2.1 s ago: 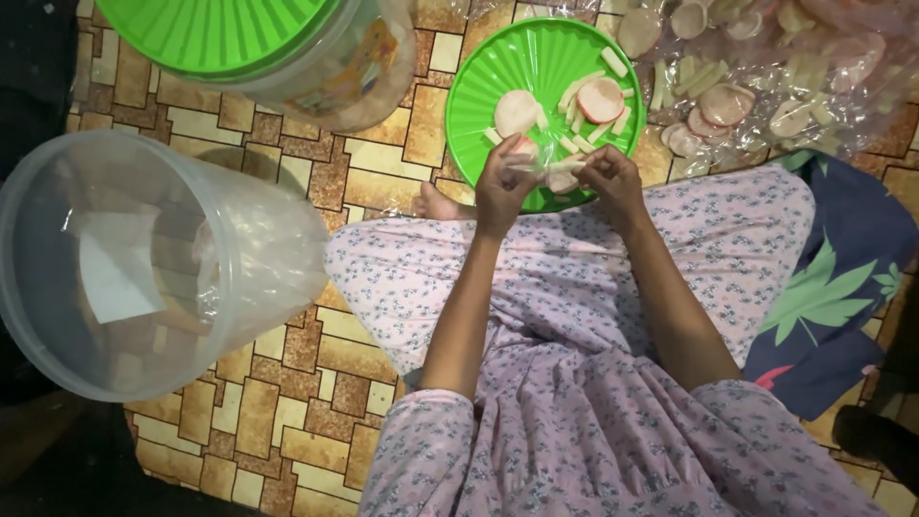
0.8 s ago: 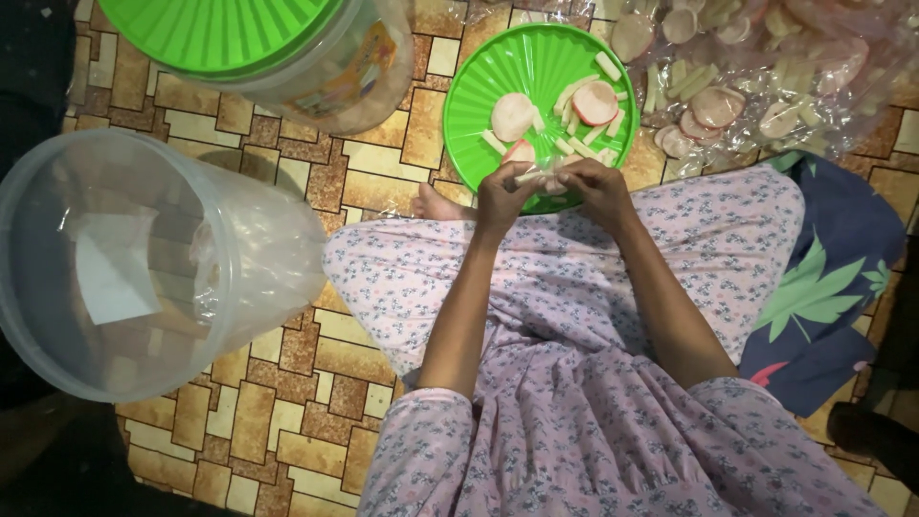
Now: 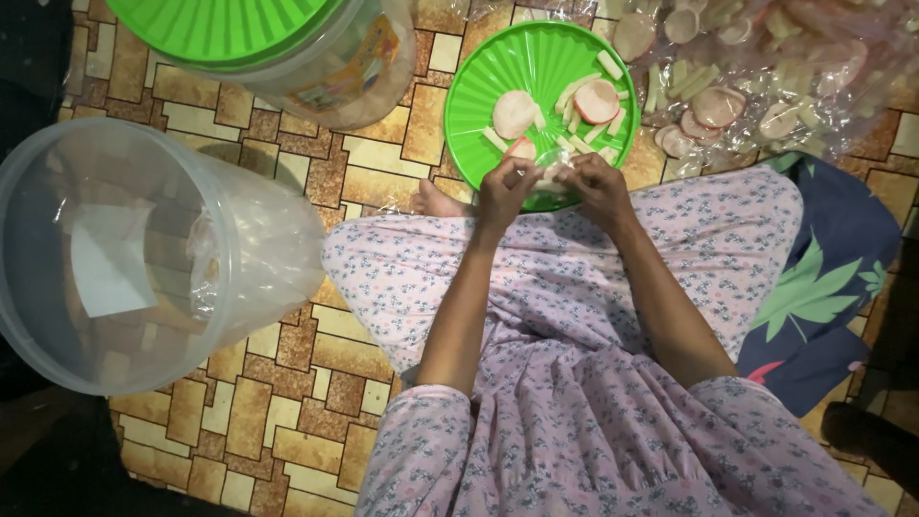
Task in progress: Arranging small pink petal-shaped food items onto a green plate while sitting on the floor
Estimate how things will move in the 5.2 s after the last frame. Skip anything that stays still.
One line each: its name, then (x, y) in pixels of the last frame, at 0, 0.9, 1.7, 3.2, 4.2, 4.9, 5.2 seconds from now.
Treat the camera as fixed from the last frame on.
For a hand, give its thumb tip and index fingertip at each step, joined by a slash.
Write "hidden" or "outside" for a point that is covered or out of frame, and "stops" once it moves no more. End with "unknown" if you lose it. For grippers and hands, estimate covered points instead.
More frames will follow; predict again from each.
pale yellow snack stick: (582, 145) (582, 146) (571, 158) (561, 170) hidden hidden hidden
left hand: (550, 175)/(542, 169) (529, 158)/(524, 157) (529, 162)/(524, 156) (553, 178)/(544, 163) (561, 189)/(554, 168) (542, 168)/(541, 167) (539, 166)/(540, 167)
right hand: (559, 177)/(567, 184) (588, 163)/(593, 149) (582, 168)/(583, 151) (569, 175)/(566, 162) (560, 178)/(564, 166) (581, 161)/(590, 156) (571, 173)/(585, 154)

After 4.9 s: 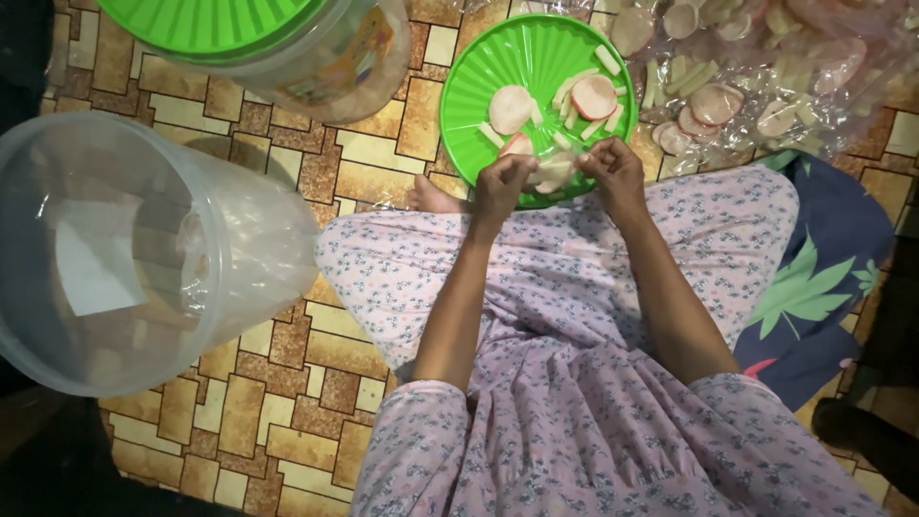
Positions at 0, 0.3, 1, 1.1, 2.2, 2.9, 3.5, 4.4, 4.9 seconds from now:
pale yellow snack stick: (561, 139) (561, 139) (561, 139) (561, 139) (561, 136) (566, 157) (562, 160) hidden hidden
left hand: (539, 165)/(538, 164) (535, 163)/(536, 163) (552, 179)/(545, 155) (550, 177)/(545, 156) (524, 151)/(520, 145) (527, 156)/(522, 152) (544, 169)/(535, 155) (550, 177)/(543, 161) (551, 177)/(546, 161)
right hand: (577, 158)/(586, 153) (567, 171)/(581, 151) (574, 168)/(587, 141) (574, 167)/(587, 141) (563, 152)/(567, 136) (567, 165)/(570, 149) stops

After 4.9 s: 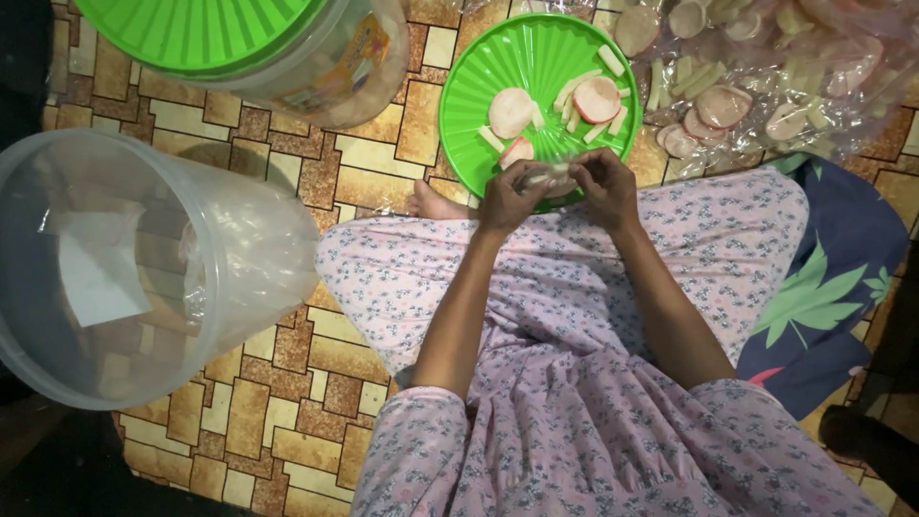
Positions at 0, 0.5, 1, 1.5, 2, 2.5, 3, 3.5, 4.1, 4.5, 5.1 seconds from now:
left hand: (553, 185)/(547, 168) (551, 178)/(547, 166) (554, 185)/(551, 174) (559, 190)/(555, 175) (558, 190)/(556, 175) (553, 182)/(550, 167) (546, 174)/(547, 171) (545, 174)/(544, 178) (540, 173)/(545, 178) (539, 169)/(544, 171) (536, 165)/(543, 171)
right hand: (571, 165)/(578, 160) (564, 173)/(572, 163) (563, 177)/(576, 157) (559, 187)/(571, 157) (554, 186)/(564, 159) (568, 166)/(584, 142) stops

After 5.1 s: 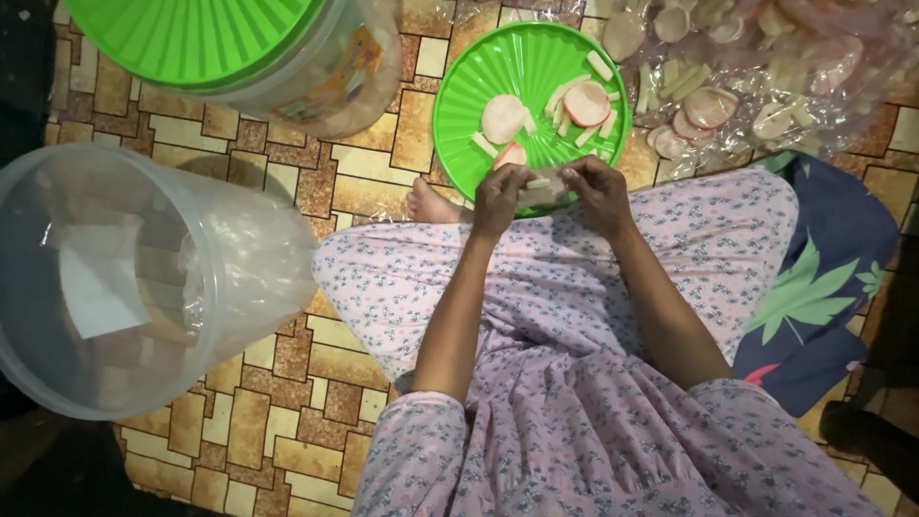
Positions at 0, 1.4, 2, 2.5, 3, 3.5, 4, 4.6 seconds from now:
left hand: (528, 170)/(535, 175) (520, 167)/(524, 163) (494, 162)/(497, 159) (490, 178)/(502, 180) (482, 159)/(490, 163) (494, 185)/(503, 191) (493, 175)/(497, 181) (498, 166)/(497, 172)
right hand: (559, 171)/(559, 173) (625, 120)/(628, 106) (601, 157)/(601, 143) stops

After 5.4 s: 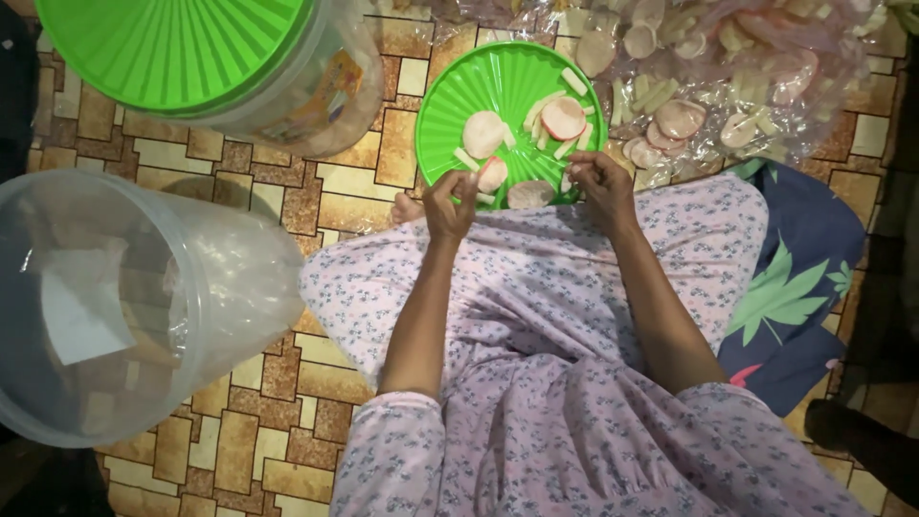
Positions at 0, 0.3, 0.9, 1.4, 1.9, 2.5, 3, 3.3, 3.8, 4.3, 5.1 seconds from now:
left hand: (475, 177)/(477, 184) (479, 192)/(484, 198) (481, 199)/(498, 209) (459, 177)/(489, 183) (463, 175)/(492, 183) (461, 176)/(486, 182) (449, 182)/(445, 168) (485, 187)/(473, 171) (457, 181)/(457, 170) (370, 218)/(355, 194) (366, 175)/(364, 171)
right hand: (571, 168)/(571, 156) (570, 168)/(570, 155) (569, 171)/(569, 158) (567, 171)/(565, 159) (567, 173)/(565, 161) (576, 153)/(575, 141) (564, 174)/(559, 163) (552, 191)/(546, 174) (549, 193)/(539, 183) (548, 192)/(538, 186) (553, 192)/(546, 181)

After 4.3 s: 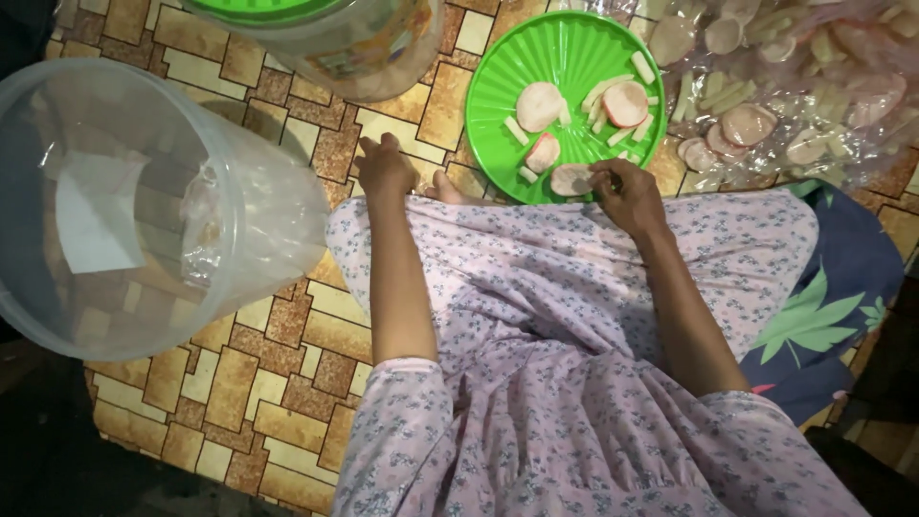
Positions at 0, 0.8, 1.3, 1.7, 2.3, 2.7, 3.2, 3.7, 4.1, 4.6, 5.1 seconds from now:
small clear plastic bag: hidden (437, 123) (577, 178) (583, 184) (587, 179) (581, 176) (577, 179) (577, 171) (579, 166) (576, 177) (574, 182)
left hand: (405, 174)/(394, 147) (420, 126)/(419, 121) (568, 172)/(564, 165) (573, 183)/(570, 174) (571, 186)/(571, 176) (559, 174)/(556, 173) (545, 167)/(546, 165) (548, 167)/(544, 168) (551, 167)/(546, 162) (567, 175)/(560, 171) (579, 183)/(572, 173)
right hand: (599, 177)/(589, 169) (604, 178)/(598, 166) (609, 165)/(591, 158) (598, 168)/(597, 167) (610, 160)/(610, 159) (613, 165)/(613, 163) (607, 170)/(608, 166) (609, 163)/(610, 161) (609, 161)/(609, 159) (585, 174)/(590, 170) (572, 188)/(578, 184)

